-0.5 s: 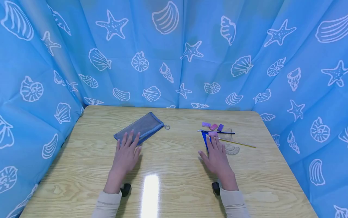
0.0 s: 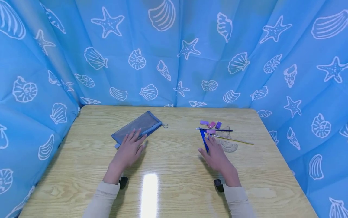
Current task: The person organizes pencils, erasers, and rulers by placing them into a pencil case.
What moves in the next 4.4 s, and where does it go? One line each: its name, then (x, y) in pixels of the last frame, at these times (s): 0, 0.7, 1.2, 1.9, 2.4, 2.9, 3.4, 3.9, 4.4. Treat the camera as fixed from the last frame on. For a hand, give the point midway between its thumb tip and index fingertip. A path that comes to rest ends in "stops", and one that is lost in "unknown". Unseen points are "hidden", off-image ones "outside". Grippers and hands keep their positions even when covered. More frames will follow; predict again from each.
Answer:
blue-gray mesh pencil case: (137, 128) (137, 128) (137, 127) (146, 129) (146, 128) (146, 126) (145, 125) stops
left hand: (150, 139) (150, 137) (148, 133) (149, 127) (147, 125) (147, 124) (145, 122) (142, 121) (143, 121)
right hand: (204, 141) (211, 130) (213, 123) (210, 118) (208, 119) (206, 122) stops

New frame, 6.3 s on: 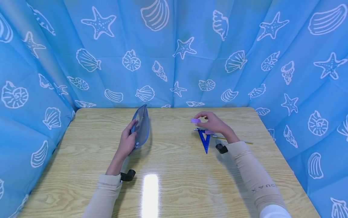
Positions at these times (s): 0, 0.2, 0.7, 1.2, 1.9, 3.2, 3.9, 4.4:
light purple eraser: (196, 121) (192, 119) (177, 115) (161, 120) (155, 118) (148, 130) stops
right hand: (197, 121) (193, 120) (179, 117) (164, 120) (158, 120) (174, 119) (195, 128) (206, 129)

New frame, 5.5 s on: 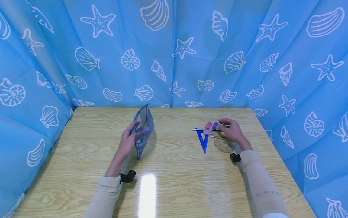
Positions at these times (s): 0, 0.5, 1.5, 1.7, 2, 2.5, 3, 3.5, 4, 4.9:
dark purple eraser: (215, 126) (215, 126) (215, 125) (215, 125) (215, 123) (215, 123) (215, 122) (212, 121) (210, 121) (201, 121)
right hand: (219, 123) (219, 124) (217, 125) (217, 125) (216, 124) (216, 124) (215, 124) (212, 124) (210, 123) (202, 121)

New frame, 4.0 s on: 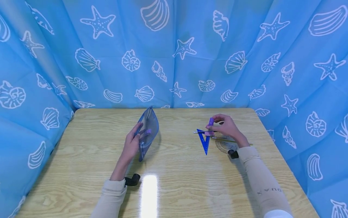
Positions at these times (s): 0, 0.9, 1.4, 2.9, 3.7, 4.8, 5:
dark purple eraser: (211, 122) (202, 121) (198, 121) (171, 120) (161, 118) (147, 129) (147, 129)
right hand: (211, 123) (204, 121) (198, 122) (174, 120) (164, 119) (157, 115) (161, 115)

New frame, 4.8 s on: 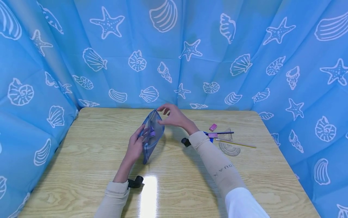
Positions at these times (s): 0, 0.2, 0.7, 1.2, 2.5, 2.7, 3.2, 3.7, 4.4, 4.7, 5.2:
right hand: (161, 116) (165, 116) (177, 122) (184, 126) (213, 130) (214, 128) stops

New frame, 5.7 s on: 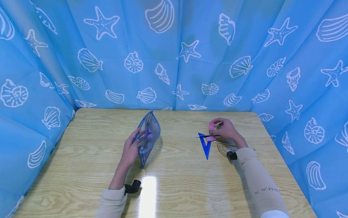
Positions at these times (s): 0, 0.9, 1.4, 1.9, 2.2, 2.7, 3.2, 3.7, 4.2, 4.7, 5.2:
bright pink eraser: (212, 125) (205, 128) (194, 129) (185, 130) (181, 130) (173, 128) (166, 129) (160, 130) (158, 133) (156, 138) hidden
right hand: (212, 127) (205, 129) (196, 130) (187, 130) (184, 130) (175, 128) (169, 129) (163, 130) (160, 133) (158, 138) (167, 137)

